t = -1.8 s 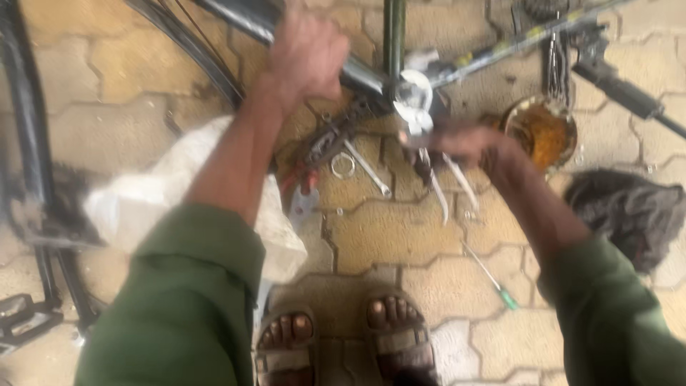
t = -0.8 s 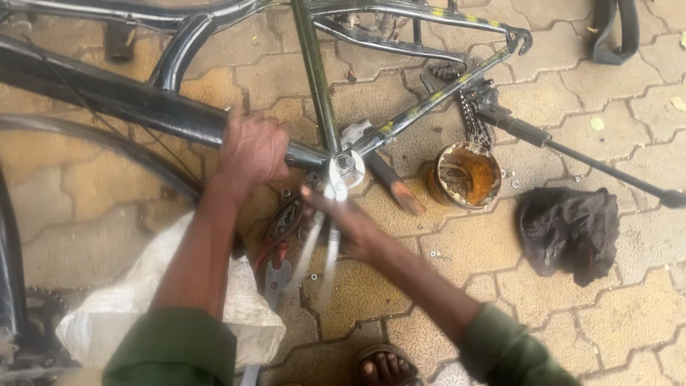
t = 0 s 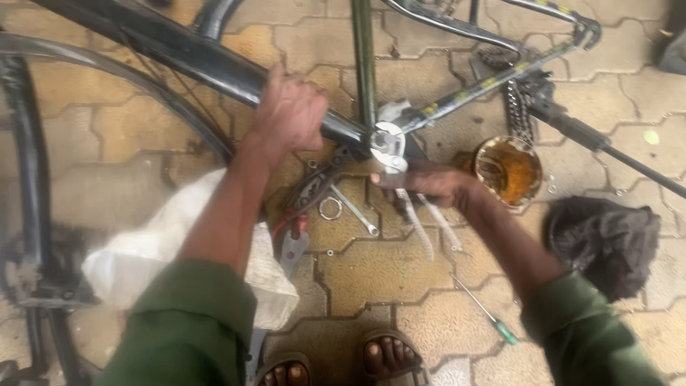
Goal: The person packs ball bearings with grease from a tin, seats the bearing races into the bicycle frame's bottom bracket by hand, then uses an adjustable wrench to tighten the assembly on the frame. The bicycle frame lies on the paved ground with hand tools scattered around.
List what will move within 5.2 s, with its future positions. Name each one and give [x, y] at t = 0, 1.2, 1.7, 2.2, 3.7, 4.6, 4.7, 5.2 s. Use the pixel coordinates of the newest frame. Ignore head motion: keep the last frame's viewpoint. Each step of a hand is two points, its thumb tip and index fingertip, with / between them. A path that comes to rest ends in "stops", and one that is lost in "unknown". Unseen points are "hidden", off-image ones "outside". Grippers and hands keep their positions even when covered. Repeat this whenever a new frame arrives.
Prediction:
silver adjustable pliers wrench: [405, 184] [408, 188] [398, 188] [362, 192] [381, 189] [409, 190] [407, 191] [386, 195]
left hand: [317, 138]/[312, 112] [304, 128]/[303, 123] [311, 125]/[313, 112] [312, 130]/[313, 114] [310, 129]/[316, 111] [314, 127]/[315, 117] [313, 127]/[314, 117] [339, 149]/[347, 66]
right hand: [380, 185]/[380, 196] [375, 185]/[384, 198] [371, 172]/[374, 188] [338, 150]/[343, 171] [343, 157]/[362, 179] [373, 179]/[387, 198] [375, 178]/[384, 198] [352, 169]/[367, 186]

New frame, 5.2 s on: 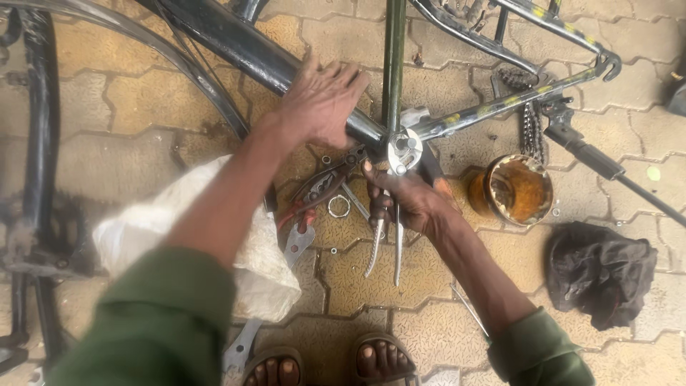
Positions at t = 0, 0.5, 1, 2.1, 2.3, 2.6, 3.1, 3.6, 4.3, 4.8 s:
silver adjustable pliers wrench: [393, 199] [400, 198] [379, 195] [412, 197] [392, 200] [392, 204] [366, 197] [353, 188] [381, 196] [413, 197]
left hand: [350, 149]/[369, 67] [393, 177]/[419, 132] [313, 128]/[324, 87] [311, 123]/[326, 92] [318, 125]/[337, 81] [312, 132]/[326, 88] [312, 131]/[329, 86] [308, 127]/[323, 90] [308, 130]/[323, 93] [309, 129]/[324, 87]
right hand: [362, 170]/[375, 189] [391, 198]/[376, 200] [337, 205]/[342, 215] [409, 210]/[383, 242] [383, 195]/[356, 216] [393, 212]/[362, 219] [369, 192]/[333, 209] [357, 186]/[326, 192] [377, 187]/[357, 205] [401, 197]/[390, 219]

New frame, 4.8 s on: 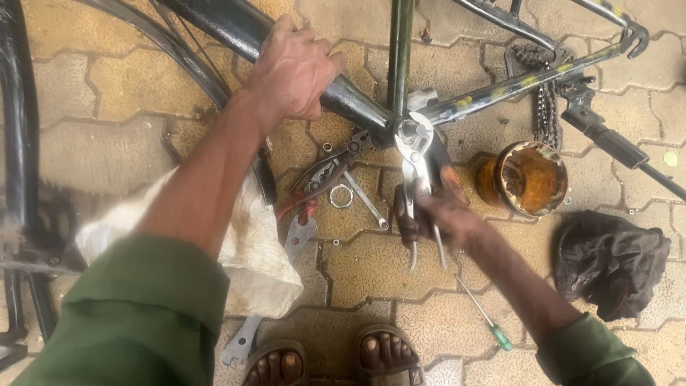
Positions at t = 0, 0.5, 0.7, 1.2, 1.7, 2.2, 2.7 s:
silver adjustable pliers wrench: [418, 184] [398, 193] [419, 184] [397, 187] [407, 188] [363, 179] [384, 181]
right hand: [406, 184]/[393, 207] [388, 193]/[369, 203] [405, 175]/[387, 201] [404, 178]/[362, 195] [412, 187]/[377, 220] [368, 156]/[332, 169] [356, 176]/[350, 184]

